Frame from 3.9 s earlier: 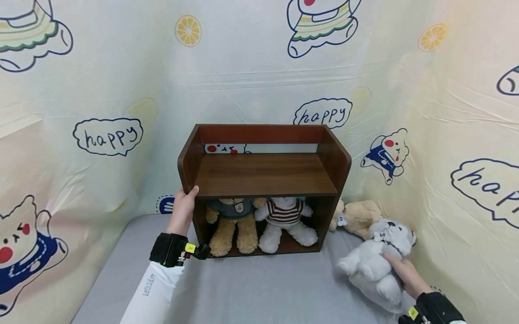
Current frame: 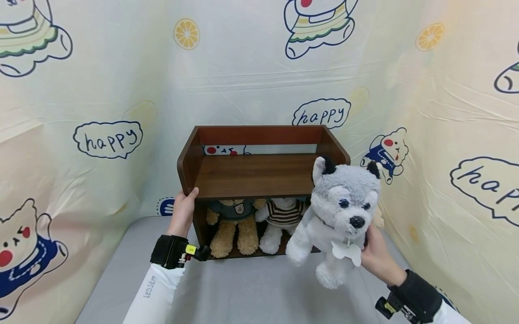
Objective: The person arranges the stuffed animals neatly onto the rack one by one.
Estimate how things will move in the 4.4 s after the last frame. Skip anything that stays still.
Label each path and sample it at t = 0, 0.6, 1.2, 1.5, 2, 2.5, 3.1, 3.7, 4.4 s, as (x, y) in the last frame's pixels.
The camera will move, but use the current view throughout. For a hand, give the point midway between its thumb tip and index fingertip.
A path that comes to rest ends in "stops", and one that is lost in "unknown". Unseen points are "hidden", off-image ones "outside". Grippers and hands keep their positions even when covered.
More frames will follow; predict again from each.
gray and white husky plush: (337, 222) (334, 205) (324, 183) (317, 173) (301, 152) (272, 144) (256, 148) (252, 153) (242, 151)
right hand: (339, 227) (337, 211) (328, 190) (322, 180) (306, 158) (280, 146) (262, 150) (259, 153) (248, 155)

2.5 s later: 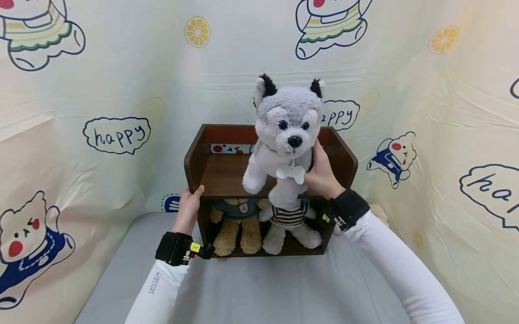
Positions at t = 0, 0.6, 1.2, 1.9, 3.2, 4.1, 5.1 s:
gray and white husky plush: (282, 145) (265, 148) (261, 153) (250, 150) (225, 145) stops
right hand: (289, 147) (271, 150) (266, 154) (256, 155) (236, 159) (232, 164) (234, 191)

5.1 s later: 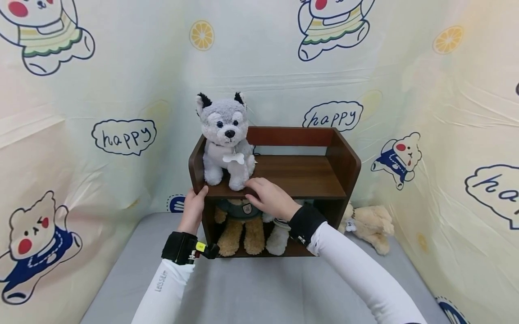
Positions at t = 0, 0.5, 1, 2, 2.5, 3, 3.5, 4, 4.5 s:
right hand: (237, 191) (233, 212) (239, 222) (272, 242) (290, 251) (300, 256) (312, 259) (326, 257) (336, 247)

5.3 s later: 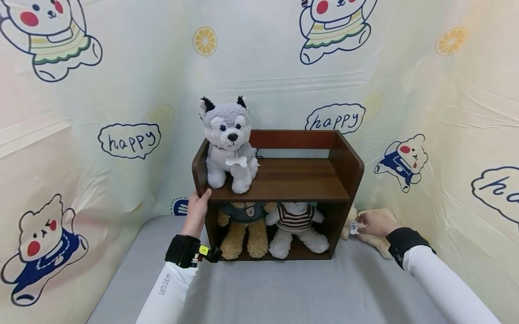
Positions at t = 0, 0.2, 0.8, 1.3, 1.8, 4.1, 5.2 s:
beige puppy plush: (367, 231) (367, 231) (367, 231) (367, 231) (362, 222) (366, 228) (371, 235)
right hand: (352, 229) (352, 223) (356, 212) (359, 211) (359, 216) (369, 230) (374, 237)

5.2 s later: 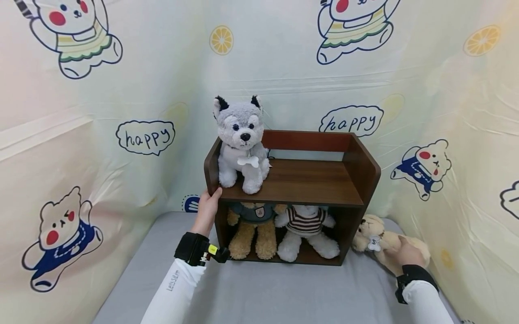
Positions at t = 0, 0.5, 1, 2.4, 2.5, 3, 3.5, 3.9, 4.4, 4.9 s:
beige puppy plush: (388, 244) (391, 242) (392, 239) (402, 225) (404, 224) (407, 215) (417, 199) (423, 191) (432, 177) (440, 160)
right hand: (388, 245) (391, 243) (397, 241) (400, 236) (401, 235) (405, 228) (413, 213) (418, 207) (428, 196) (432, 177)

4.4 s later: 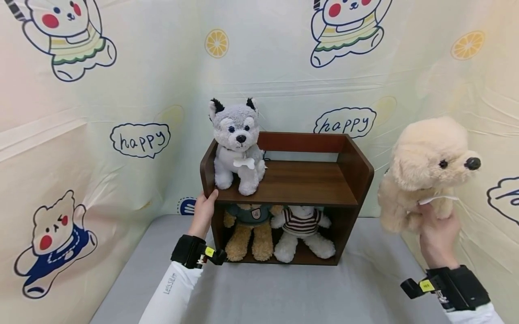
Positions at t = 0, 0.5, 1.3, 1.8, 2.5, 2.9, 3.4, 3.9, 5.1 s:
beige puppy plush: (423, 176) (430, 159) (413, 136) (386, 131) (356, 141) (344, 145) (332, 150) (323, 154) (320, 152)
right hand: (419, 194) (423, 177) (403, 160) (377, 151) (350, 158) (340, 160) (329, 164) (322, 165) (318, 163)

